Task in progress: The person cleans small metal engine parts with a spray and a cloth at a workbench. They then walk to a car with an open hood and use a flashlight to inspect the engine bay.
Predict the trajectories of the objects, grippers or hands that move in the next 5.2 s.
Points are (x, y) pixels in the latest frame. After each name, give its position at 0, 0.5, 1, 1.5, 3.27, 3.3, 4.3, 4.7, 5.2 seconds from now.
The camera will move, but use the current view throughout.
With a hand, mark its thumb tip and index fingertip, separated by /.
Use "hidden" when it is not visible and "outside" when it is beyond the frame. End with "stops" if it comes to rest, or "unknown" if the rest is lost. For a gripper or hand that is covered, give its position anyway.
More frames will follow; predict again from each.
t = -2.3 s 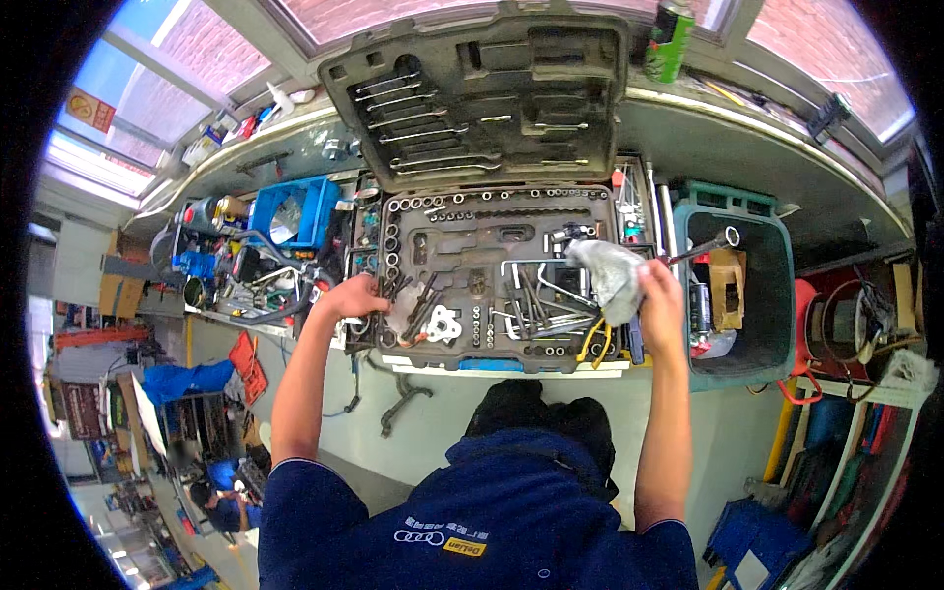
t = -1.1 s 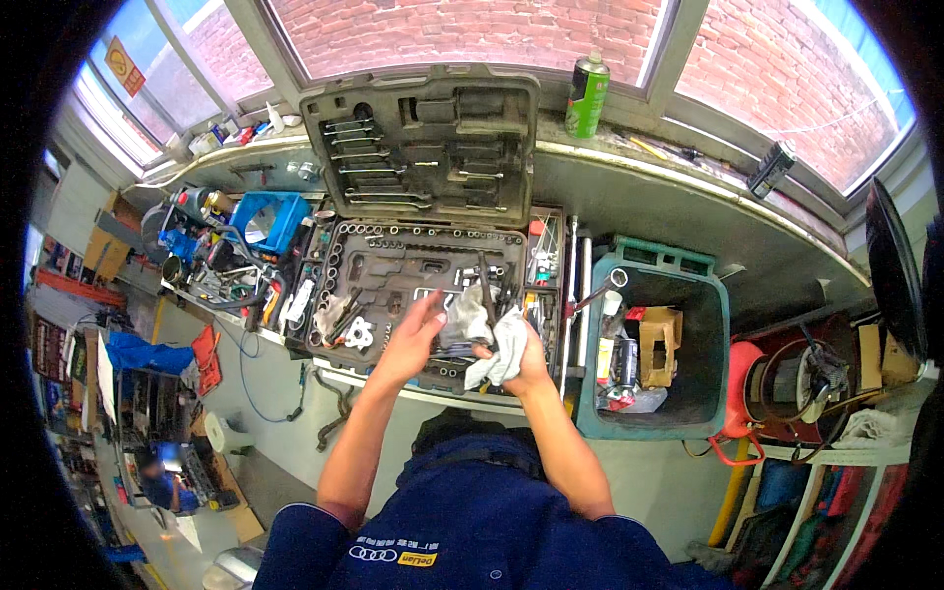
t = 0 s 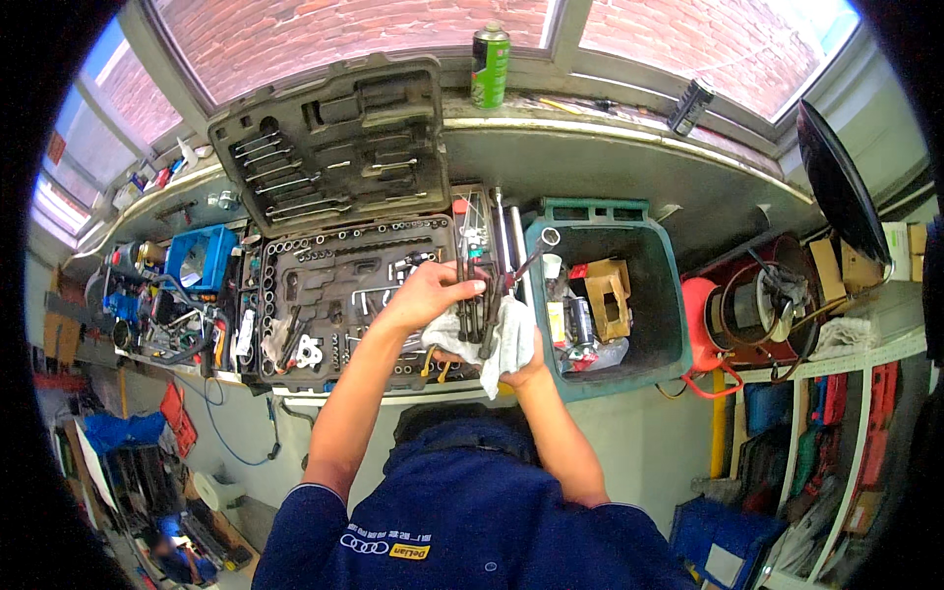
stained white cloth: (504, 342) (518, 334) (517, 329) (517, 327) (506, 355) (513, 355) (503, 351) (480, 355) (490, 378)
bunch of long dark metal bolts: (478, 313) (491, 310) (493, 307) (497, 303) (502, 307) (502, 306) (497, 295) (486, 296) (508, 314)
left hand: (480, 290)/(484, 289) (492, 297)/(489, 298) (492, 294)/(484, 289) (467, 294)/(471, 292) (489, 356)/(493, 357) (498, 364)/(503, 365) (504, 339)/(502, 318) (477, 322)/(488, 302) (497, 350)/(509, 329)
right hand: (511, 303)/(476, 291) (525, 307)/(500, 292) (529, 301)/(503, 286) (525, 298)/(490, 283) (519, 317)/(485, 305) (516, 318)/(480, 306) (526, 327)/(526, 307) (507, 351)/(508, 336) (546, 339)/(541, 327)

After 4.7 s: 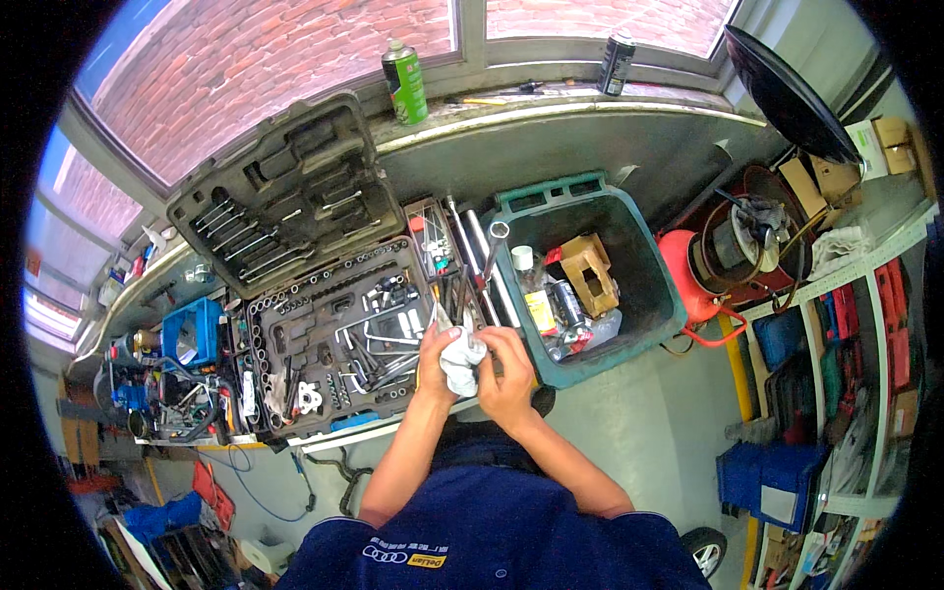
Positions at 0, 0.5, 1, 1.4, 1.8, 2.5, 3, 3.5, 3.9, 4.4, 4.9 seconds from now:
stained white cloth: (462, 361) (476, 381) (480, 386) (475, 379) (477, 363) (491, 349) (511, 346) (543, 317) (567, 299) (560, 280) (575, 282)
bunch of long dark metal bolts: (456, 304) (479, 315) (502, 321) (505, 329) (503, 319) (517, 315) (543, 317) (551, 295) (576, 276) (582, 284) (595, 286)
black aerosol spray can: (615, 65) (615, 65) (615, 65) (615, 65) (615, 65) (615, 65) (615, 65) (615, 65) (625, 66) (662, 308) (653, 311)
left hand: (452, 330)/(460, 309) (475, 353)/(484, 330) (483, 348)/(497, 333) (451, 352)/(482, 340) (450, 317)/(495, 306) (461, 311)/(490, 298) (500, 304)/(506, 312) (517, 289)/(524, 295) (540, 276)/(547, 284) (566, 268)/(555, 272) (582, 273)/(571, 274)
right hand: (486, 351)/(482, 337) (521, 331)/(515, 320) (499, 315)/(487, 317) (522, 306)/(510, 304) (512, 310)/(507, 300) (511, 311)/(505, 303) (536, 312)/(529, 305) (629, 149)/(636, 136) (605, 60)/(627, 44) (652, 317)/(664, 281) (646, 321)/(660, 286)

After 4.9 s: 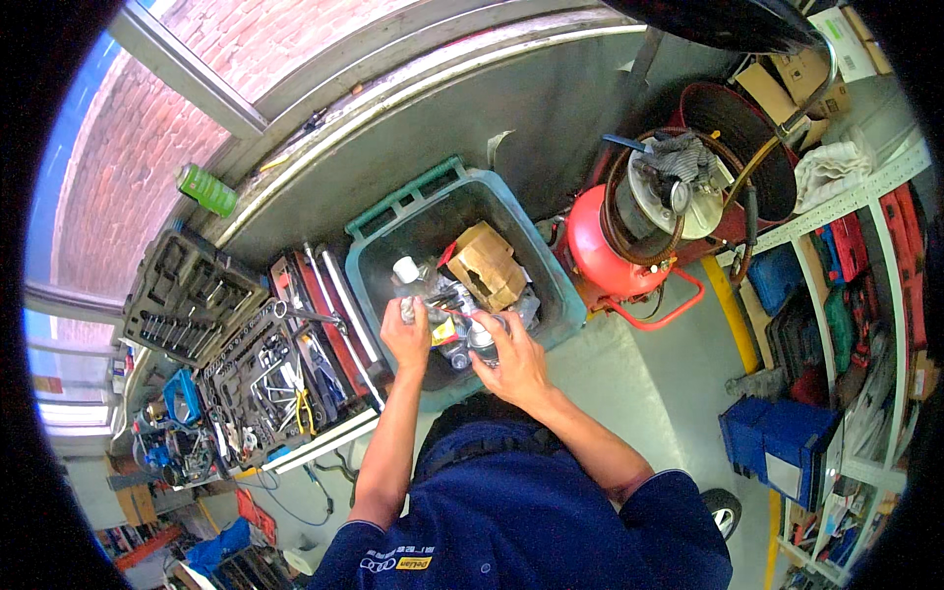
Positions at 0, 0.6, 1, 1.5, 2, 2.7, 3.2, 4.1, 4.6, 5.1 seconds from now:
stained white cloth: (411, 311) (406, 308) (411, 308) (401, 302) (407, 296) (422, 308) hidden hidden hidden (420, 292)
bunch of long dark metal bolts: (440, 308) (437, 301) (435, 294) (432, 295) (437, 294) (437, 300) (445, 313) (448, 314) (451, 315) (441, 277)
black aerosol spray can: (485, 339) (497, 323) (493, 321) (505, 323) (505, 327) (512, 315) (517, 318) (520, 312) (513, 315) (501, 313)
left hand: (417, 299)/(408, 301) (410, 294)/(404, 298) (406, 289)/(402, 295) (407, 287)/(398, 292) (416, 284)/(404, 285) (432, 306)/(422, 297) (429, 335)/(431, 321) (432, 335)/(437, 323) (434, 335)/(440, 322) (411, 268)/(404, 274)
right hand: (478, 353)/(480, 314) (483, 343)/(487, 301) (484, 341)/(485, 300) (491, 342)/(496, 300) (494, 339)/(503, 298) (498, 335)/(507, 283) (503, 334)/(509, 280) (505, 334)/(507, 280) (501, 333)/(501, 279) (492, 329)/(498, 283)

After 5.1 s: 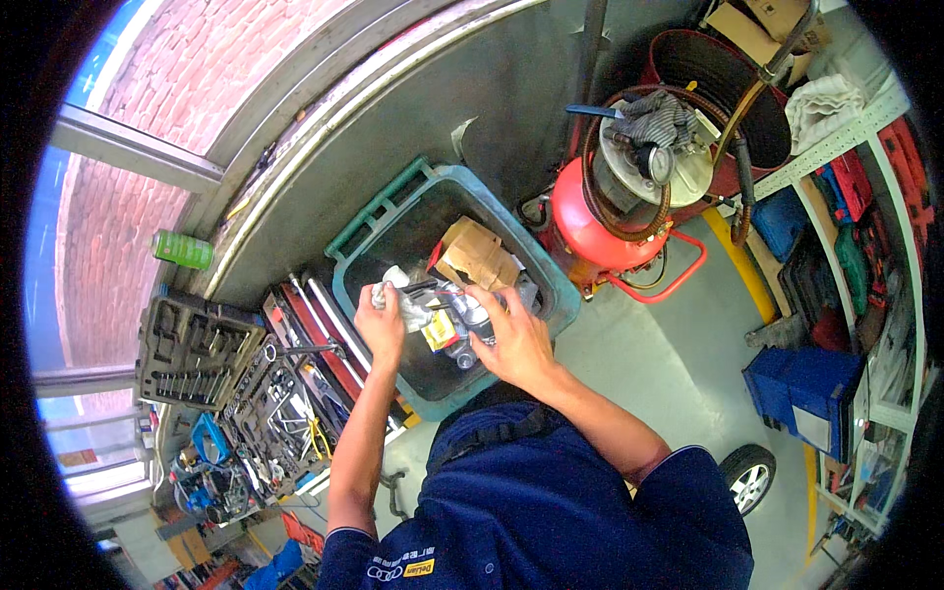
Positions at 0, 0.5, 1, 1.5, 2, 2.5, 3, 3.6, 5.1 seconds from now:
stained white cloth: (404, 307) (407, 307) (405, 307) (409, 314) (413, 317) (399, 312) (377, 318) hidden (411, 382)
bunch of long dark metal bolts: (422, 288) (426, 288) (422, 292) (403, 283) (409, 288) (417, 295) hidden hidden hidden
black aerosol spray can: (481, 322) (467, 318) (468, 313) (473, 315) (467, 303) (466, 309) (468, 196) (334, 51) (333, 62)
left hand: (389, 284)/(384, 291) (391, 287)/(388, 292) (388, 287)/(388, 293) (398, 301)/(411, 298) (396, 310)/(414, 296) (392, 298)/(386, 306) (391, 305)/(375, 304) (415, 339)/(400, 341) (373, 358)/(384, 353)
right hand: (477, 337)/(474, 290) (467, 333)/(457, 287) (467, 333)/(461, 284) (471, 334)/(470, 289) (463, 326)/(462, 280) (466, 332)/(463, 284) (453, 223)/(477, 151) (313, 62)/(330, 18) (420, 412)/(423, 400)

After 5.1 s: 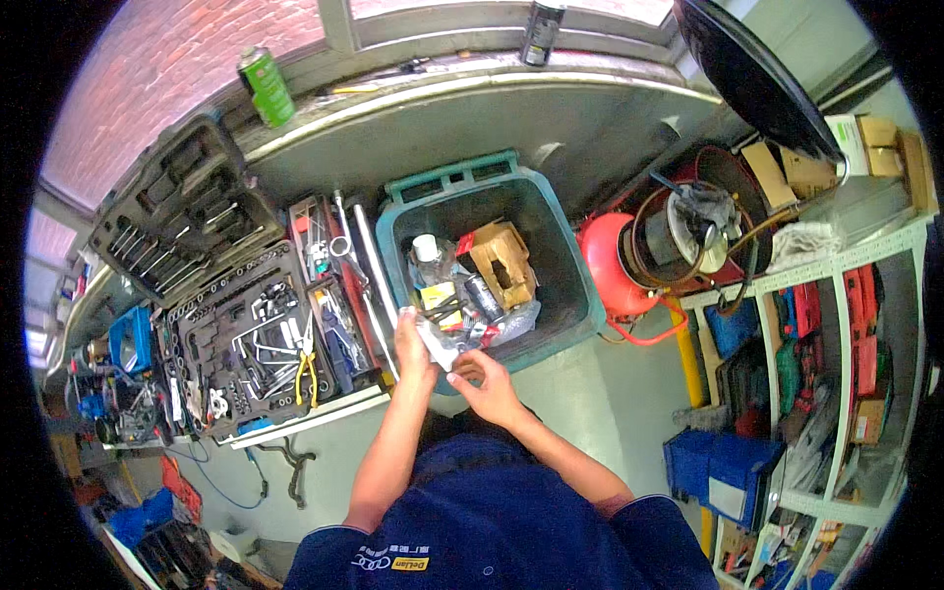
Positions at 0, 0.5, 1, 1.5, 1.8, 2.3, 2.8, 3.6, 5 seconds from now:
stained white cloth: (437, 345) (413, 376) (418, 373) (413, 353) (427, 341) (435, 359) (427, 317) (443, 299) (442, 331)
bunch of long dark metal bolts: hidden (406, 348) (407, 345) (412, 322) (441, 312) (464, 321) (468, 322) (471, 329) (428, 292)
left hand: (407, 308)/(416, 308) (373, 351)/(389, 349) (375, 360)/(391, 355) (377, 341)/(382, 342) (441, 332)/(421, 327) (449, 386)/(465, 378) (420, 285)/(403, 259) (431, 287)/(453, 283) (410, 307)/(454, 275)
right hand: (451, 376)/(456, 365) (476, 298)/(477, 297) (459, 300)/(459, 304) (469, 331)/(457, 323) (451, 324)/(442, 327) (470, 301)/(455, 303) (462, 315)/(452, 323) (498, 307)/(505, 288) (449, 337)/(446, 318)

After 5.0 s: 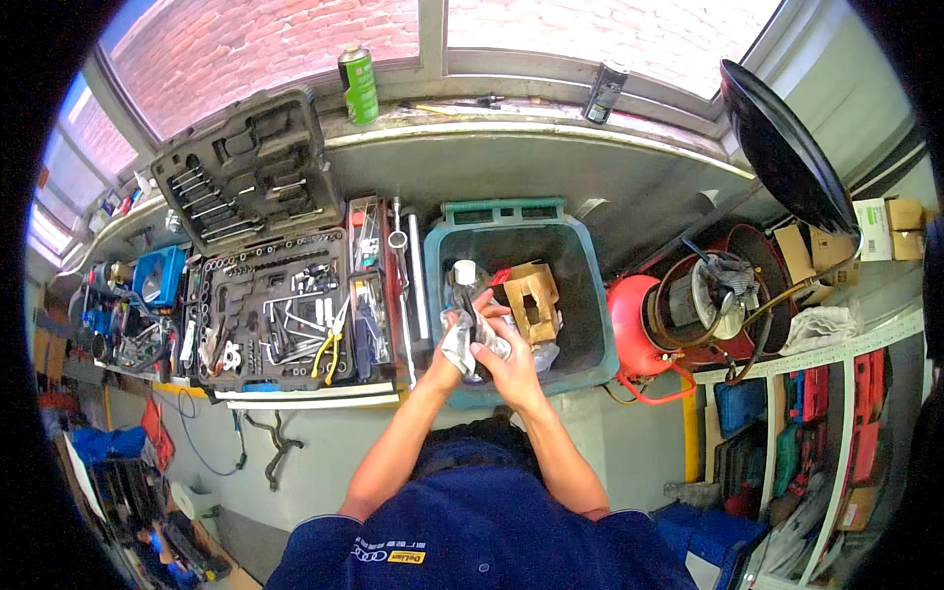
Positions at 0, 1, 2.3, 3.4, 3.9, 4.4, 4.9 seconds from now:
stained white cloth: (469, 339) (454, 338) (241, 468) (194, 351) (216, 350) (263, 338) (328, 340)
bunch of long dark metal bolts: (465, 302) hidden (250, 486) (207, 337) (235, 366) (258, 350) (276, 333)
left hand: (446, 310)/(490, 294) (425, 306)/(448, 323) (209, 433)/(220, 415) (180, 346)/(182, 332) (203, 347)/(199, 334) (255, 344)/(268, 338) (286, 344)/(281, 328)
right hand: (474, 345)/(475, 329) (453, 360)/(456, 342) (257, 482)/(255, 475) (200, 378)/(206, 362) (235, 362)/(235, 359) (249, 362)/(264, 350) (329, 348)/(326, 337)

